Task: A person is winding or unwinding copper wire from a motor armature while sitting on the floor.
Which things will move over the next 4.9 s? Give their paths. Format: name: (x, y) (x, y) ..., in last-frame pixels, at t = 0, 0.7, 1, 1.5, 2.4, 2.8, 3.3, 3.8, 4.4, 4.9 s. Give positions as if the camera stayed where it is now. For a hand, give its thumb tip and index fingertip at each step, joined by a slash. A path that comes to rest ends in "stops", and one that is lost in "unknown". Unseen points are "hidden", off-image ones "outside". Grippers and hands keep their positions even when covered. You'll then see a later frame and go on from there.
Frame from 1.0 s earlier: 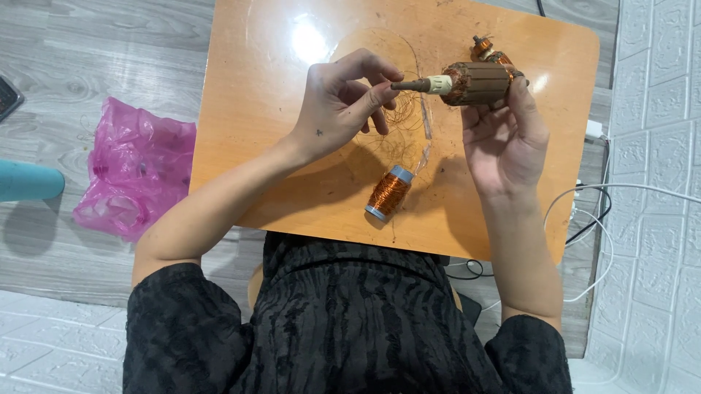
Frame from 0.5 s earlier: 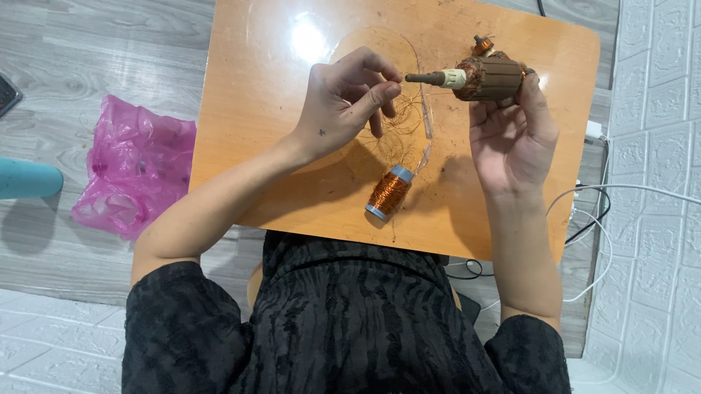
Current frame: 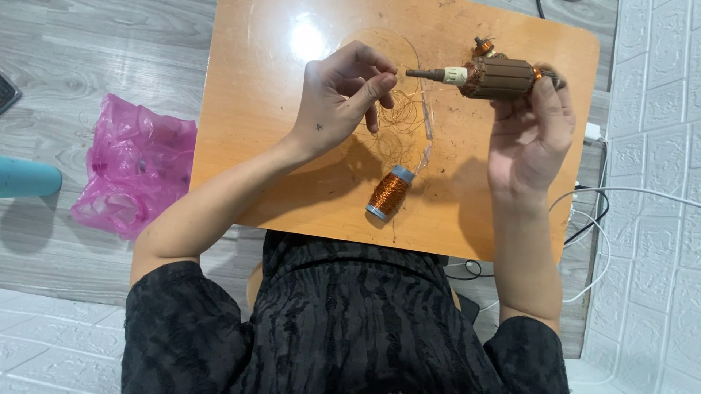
brown motor armature: (501, 79) (460, 94) (452, 95) (432, 103) (424, 111) (427, 105) (431, 101) (433, 94) (415, 98) (415, 96)
loose tangle of thin copper wire: (399, 114) (388, 115) (394, 121) (383, 127) (376, 132) (379, 123) (372, 108) (383, 108) (383, 120) (386, 116)
left hand: (395, 83)/(391, 76) (398, 85)/(396, 78) (403, 96)/(401, 90) (397, 92)/(393, 89) (400, 89)/(397, 89) (373, 105)/(408, 71) (401, 88)/(385, 87) (407, 119)/(413, 75) (410, 103)/(404, 73) (402, 113)/(408, 74)
right hand: (543, 85)/(540, 70) (494, 100)/(517, 81) (491, 91)/(494, 75) (469, 97)/(470, 81) (459, 112)/(469, 86) (463, 104)/(469, 83) (466, 104)/(477, 83) (469, 96)/(471, 81) (445, 111)/(458, 86) (448, 104)/(450, 87)

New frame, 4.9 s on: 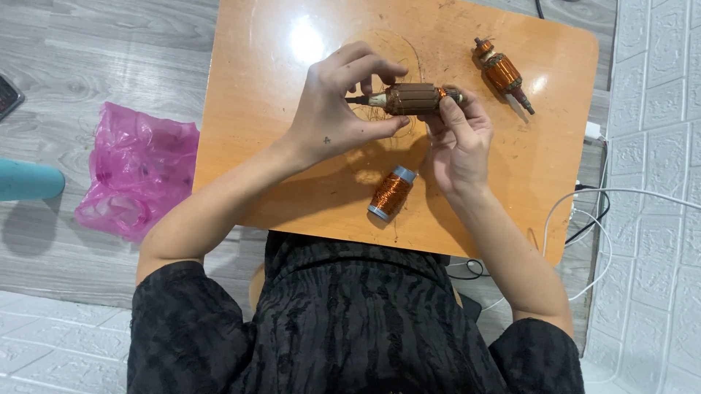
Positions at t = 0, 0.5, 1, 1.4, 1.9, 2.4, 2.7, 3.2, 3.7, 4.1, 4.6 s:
brown motor armature: (414, 98) (409, 103) (388, 117) (384, 112) (382, 108) (377, 114) (365, 107) (355, 92) (311, 34) (337, 63) (309, 51)
loose tangle of thin copper wire: (386, 118) (383, 120) hidden hidden hidden hidden (401, 131) (396, 129) (376, 92) (370, 120) (449, 89)
left hand: (400, 114)/(405, 76) (421, 120)/(406, 79) (408, 126)/(425, 93) (411, 109)/(418, 98) (414, 117)/(401, 106) (414, 122)/(408, 107) (400, 109)/(392, 94) (382, 98)/(382, 80) (314, 13)/(314, 3) (342, 37)/(346, 38) (300, 22)/(328, 24)
right hand: (446, 105)/(448, 88) (436, 117)/(451, 96) (411, 134)/(424, 111) (414, 121)/(419, 106) (412, 116)/(415, 105) (417, 117)/(415, 104) (383, 138)/(445, 86) (438, 98)/(446, 90) (454, 98)/(462, 70) (358, 168)/(420, 55) (437, 80)/(439, 77)

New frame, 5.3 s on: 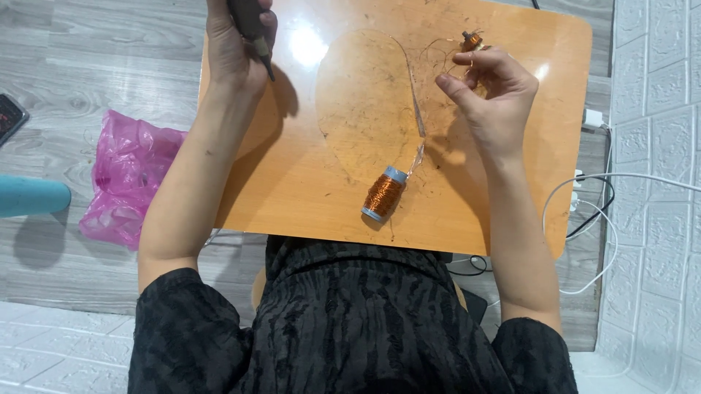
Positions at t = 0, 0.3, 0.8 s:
brown motor armature: (245, 13) (275, 25) (301, 40)
loose tangle of thin copper wire: (447, 66) (450, 85) (453, 90)
left hand: outside outside/(286, 3) (288, 6)/(316, 17)
right hand: (441, 82)/(459, 62) (451, 78)/(458, 72) (461, 75)/(461, 69)

